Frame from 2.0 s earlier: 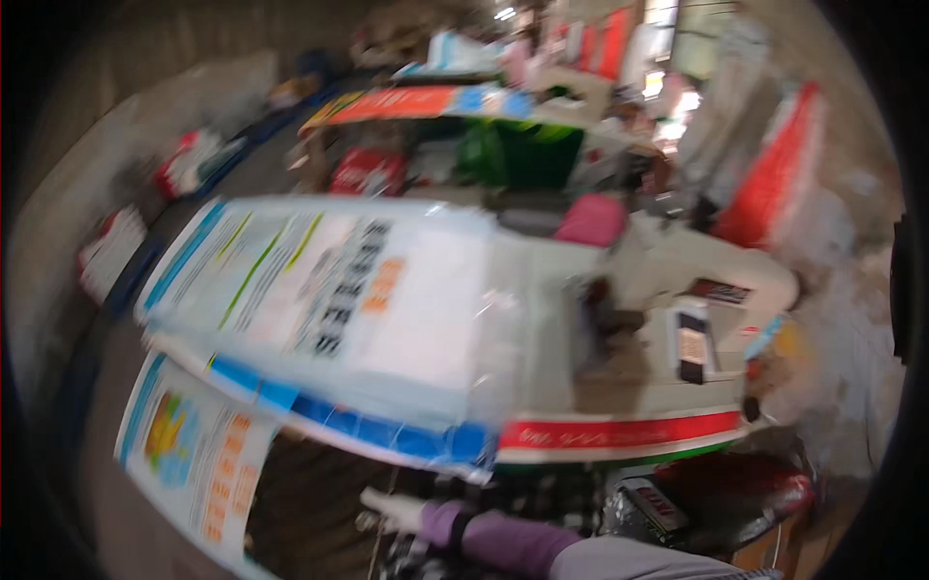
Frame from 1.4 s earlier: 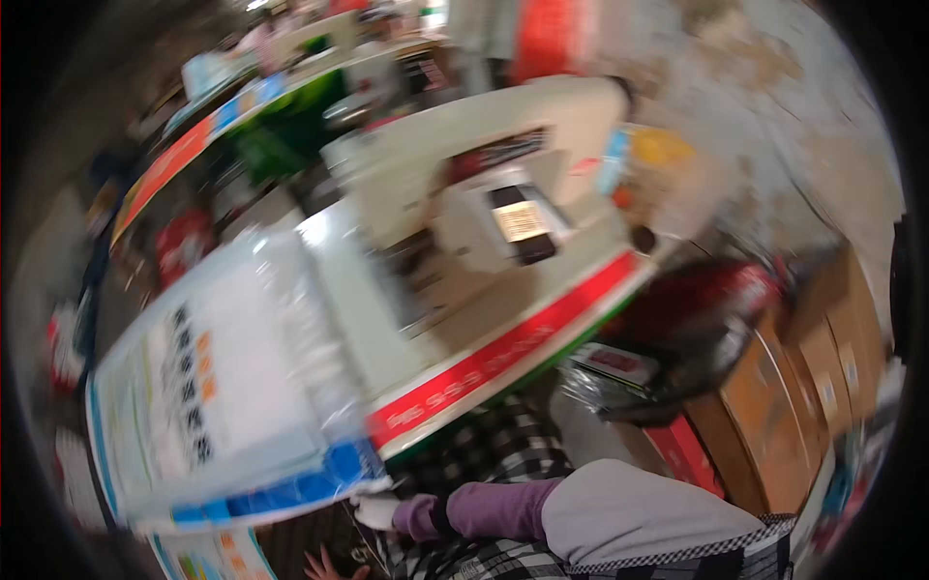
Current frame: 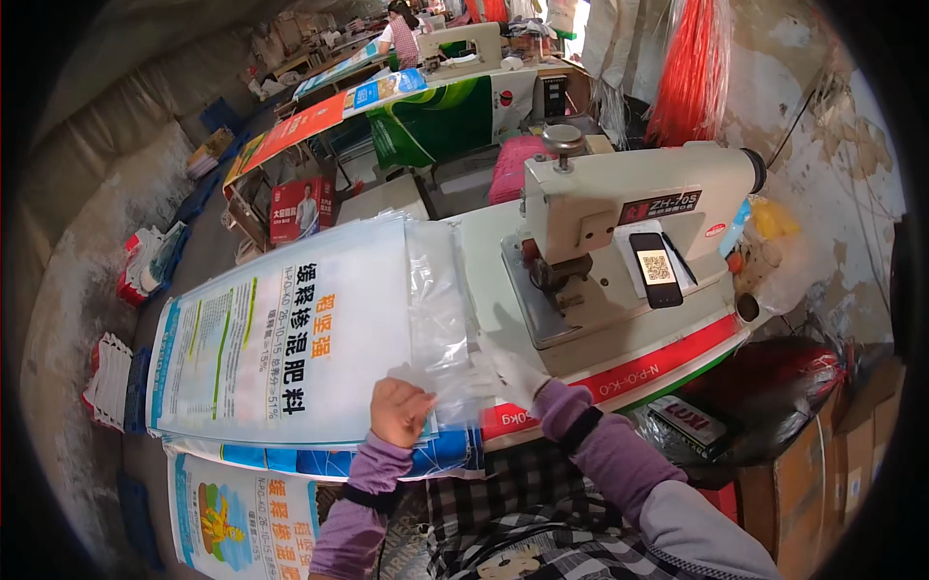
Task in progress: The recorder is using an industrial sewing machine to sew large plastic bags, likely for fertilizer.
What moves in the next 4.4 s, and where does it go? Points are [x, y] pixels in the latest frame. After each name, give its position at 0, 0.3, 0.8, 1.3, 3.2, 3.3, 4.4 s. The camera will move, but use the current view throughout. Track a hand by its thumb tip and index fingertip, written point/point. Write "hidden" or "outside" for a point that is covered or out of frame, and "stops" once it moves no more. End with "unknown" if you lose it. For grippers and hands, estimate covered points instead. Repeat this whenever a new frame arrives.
white printed fertilizer bag with clear liner: [290, 341] [288, 346] [290, 340] [290, 343] [226, 439] [255, 408] [352, 346]
left hand: [428, 405]/[430, 399] [441, 459]/[443, 454] [375, 396]/[374, 400] [404, 414]/[392, 419] [120, 482]/[125, 448] [179, 330]/[179, 319] [499, 283]/[518, 284]
right hand: [477, 351]/[462, 361] [455, 400]/[450, 403] [470, 378]/[481, 368] [404, 422]/[405, 415] [294, 565]/[235, 537] [388, 489]/[372, 462] [587, 453]/[584, 437]

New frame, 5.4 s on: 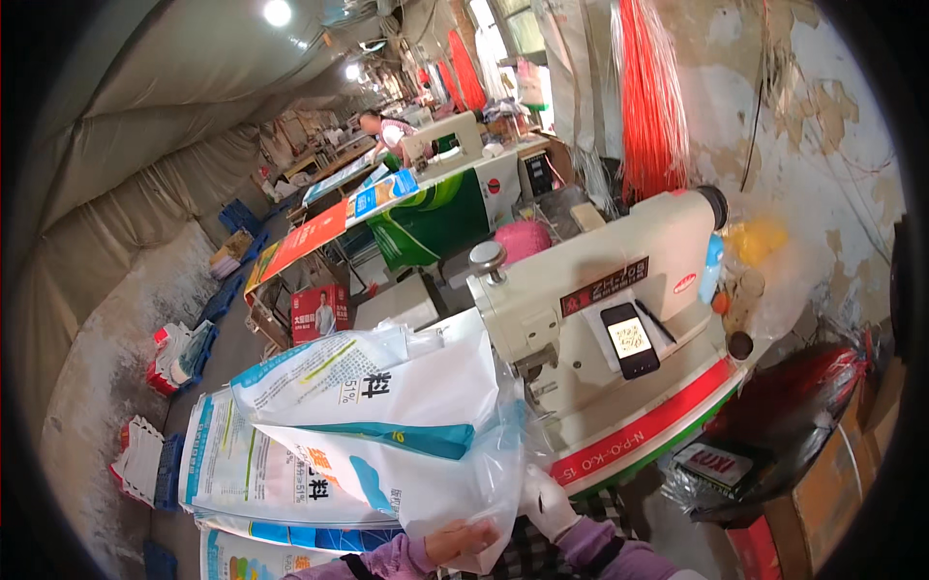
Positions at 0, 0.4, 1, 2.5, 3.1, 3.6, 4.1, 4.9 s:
white printed fertilizer bag with clear liner: [363, 420] [360, 422] [402, 435] [385, 452] [400, 446] [388, 431] [394, 399] [399, 418]
left hand: [488, 531]/[503, 527] [550, 490]/[556, 486] [513, 569]/[527, 562] [541, 540]/[550, 530] outside/[536, 576] [449, 450]/[462, 449] [550, 513]/[537, 517] [540, 528]/[535, 509]
right hand: [512, 484]/[499, 472] [503, 545]/[504, 526] [539, 519]/[541, 491] [550, 471]/[531, 468] [554, 554]/[542, 548] [545, 516]/[549, 471] [515, 474]/[501, 470] [528, 442]/[544, 417]

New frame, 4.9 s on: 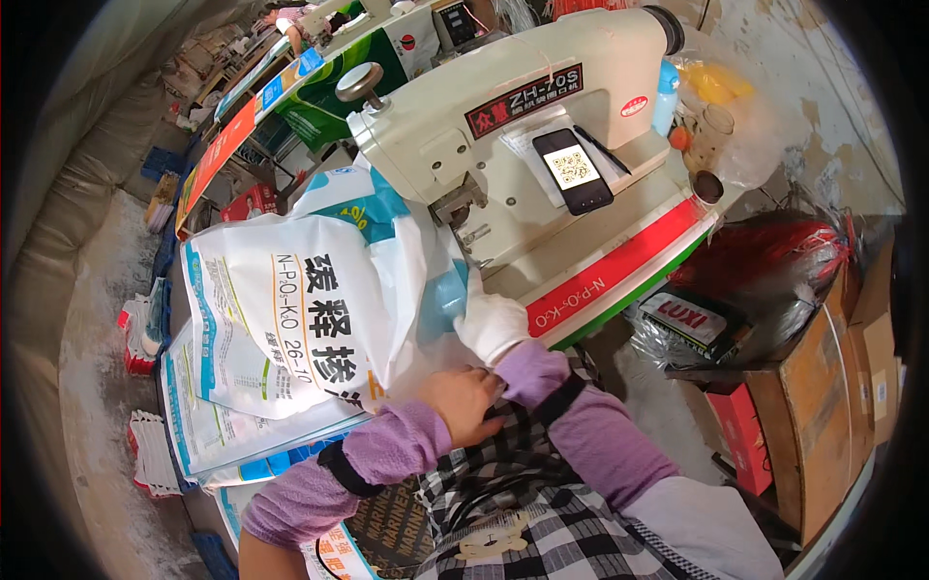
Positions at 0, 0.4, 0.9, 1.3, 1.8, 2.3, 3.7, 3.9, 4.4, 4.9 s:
white printed fertilizer bag with clear liner: [312, 312] [313, 246] [295, 259] [245, 320] [216, 352] [246, 363] [255, 399] [267, 434] [223, 494] [293, 542]
left hand: [497, 412]/[486, 389] [415, 344]/[424, 320] [224, 232]/[228, 220] [119, 354]/[121, 342] [493, 291]/[498, 269] [452, 289]/[441, 255] [248, 477]/[241, 472] [268, 548]/[273, 541] [403, 545]/[414, 545] outside
right hand: [464, 307]/[478, 276] [459, 304]/[467, 265] [429, 271]/[438, 262] [400, 359]/[402, 366] [463, 453]/[457, 446] [481, 449]/[482, 452] [394, 525]/[406, 516] [374, 493]/[364, 481] [364, 362]/[351, 357] [405, 440]/[396, 436]

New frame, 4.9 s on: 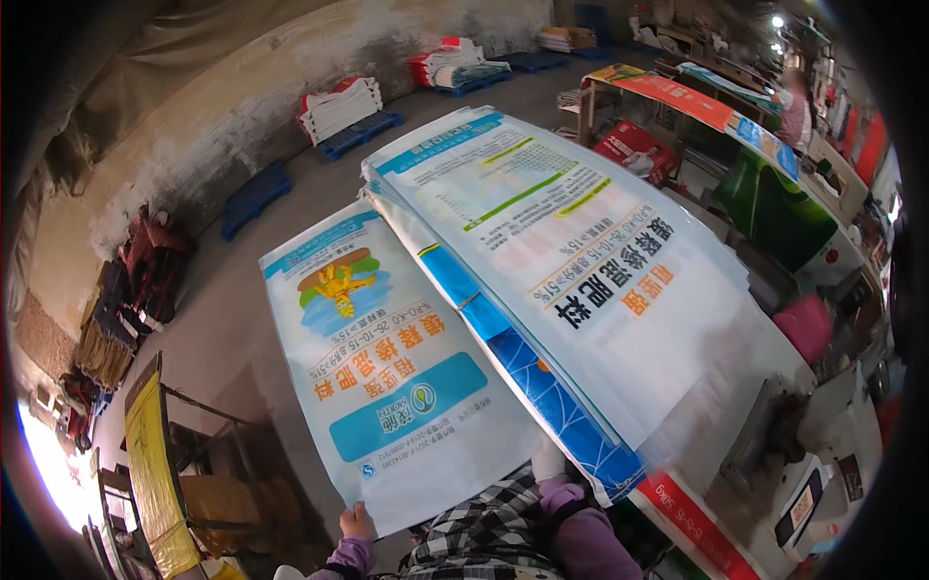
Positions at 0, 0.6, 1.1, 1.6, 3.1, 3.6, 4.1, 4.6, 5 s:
white printed fertilizer bag with clear liner: [385, 362] [450, 400] stops
white printed fertilizer bag with clear liner: [566, 246] [567, 243] [578, 253] [566, 259] [531, 280] [531, 294] [502, 290] [561, 276] [617, 314]
left hand: [359, 506]/[360, 506] [668, 423]/[659, 412] [650, 428]/[651, 423] [634, 429]/[632, 428] [484, 470]/[485, 470] [458, 445]/[449, 450] [395, 423]/[398, 417] [744, 322]/[754, 332] [751, 396]/[755, 409]
right hand: [533, 437]/[533, 425] [531, 518]/[527, 510] [691, 436]/[678, 432] [649, 424]/[639, 423] [598, 446]/[600, 437] [700, 426]/[708, 415] [671, 407]/[671, 390] [663, 532]/[663, 520] [641, 562]/[657, 555]

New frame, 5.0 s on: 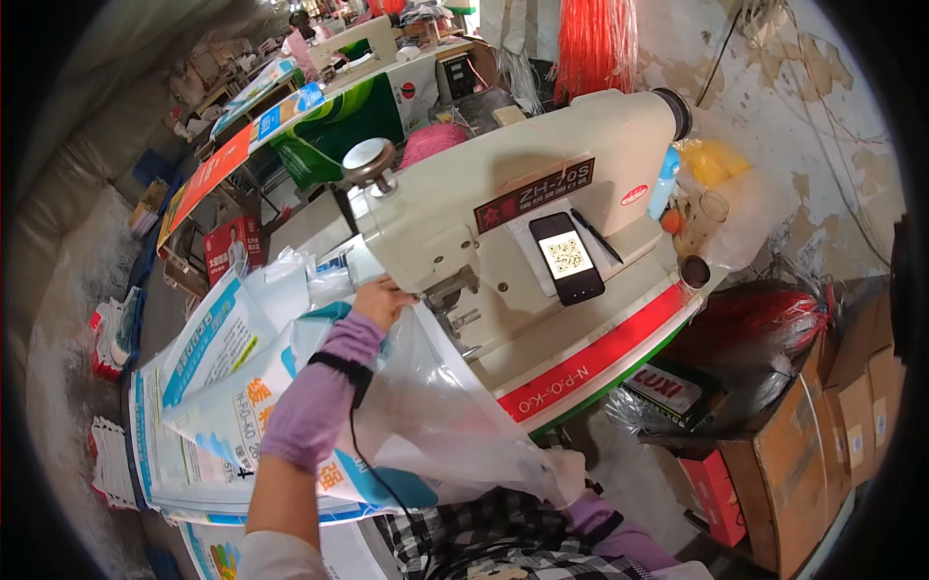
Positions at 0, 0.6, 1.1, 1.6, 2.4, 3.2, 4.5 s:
white printed fertilizer bag with clear liner: [290, 391] [288, 334] [307, 401] [333, 416] [288, 382] [299, 397] [295, 400]
left hand: [398, 297]/[414, 296] [355, 417]/[336, 380] [429, 494]/[420, 445] [464, 541]/[449, 537] [509, 432]/[506, 435] [437, 478]/[430, 478] [443, 482]/[437, 470]
right hand: [521, 470]/[526, 447] [464, 390]/[450, 372] [457, 425]/[437, 417] [482, 505]/[480, 468] [493, 419]/[494, 398] [480, 477]/[466, 458] [454, 475]/[437, 447]

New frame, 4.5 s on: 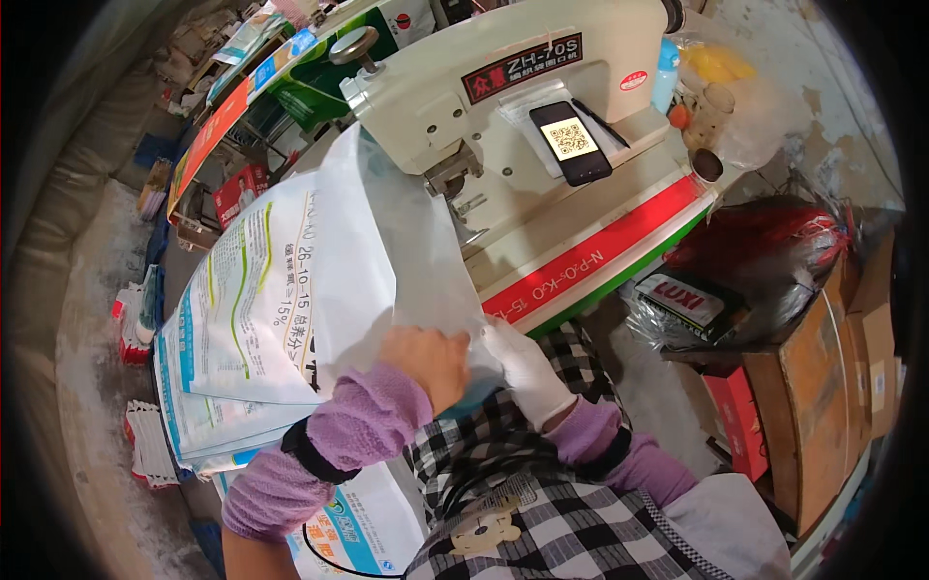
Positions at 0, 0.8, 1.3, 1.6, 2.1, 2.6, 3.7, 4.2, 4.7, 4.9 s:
white printed fertilizer bag with clear liner: [305, 290] [296, 280] [300, 263] [309, 264] [275, 310] [268, 332] [274, 330] [280, 324] [284, 315] [283, 311]
left hand: [460, 371]/[454, 360] [444, 399]/[438, 365] [449, 325]/[474, 295] [208, 206]/[210, 194] [177, 331]/[175, 343] [381, 240]/[391, 228] [405, 267]/[406, 244] [436, 267]/[435, 256] [445, 262]/[444, 256] [444, 260]/[443, 256]
right hand: [469, 357]/[452, 332] [478, 325]/[481, 270] [448, 255]/[459, 215] [451, 278]/[460, 237] [447, 411]/[447, 405] [489, 433]/[491, 442] [449, 261]/[451, 249] [491, 208]/[515, 182] [558, 161]/[596, 125] [557, 162]/[598, 133]

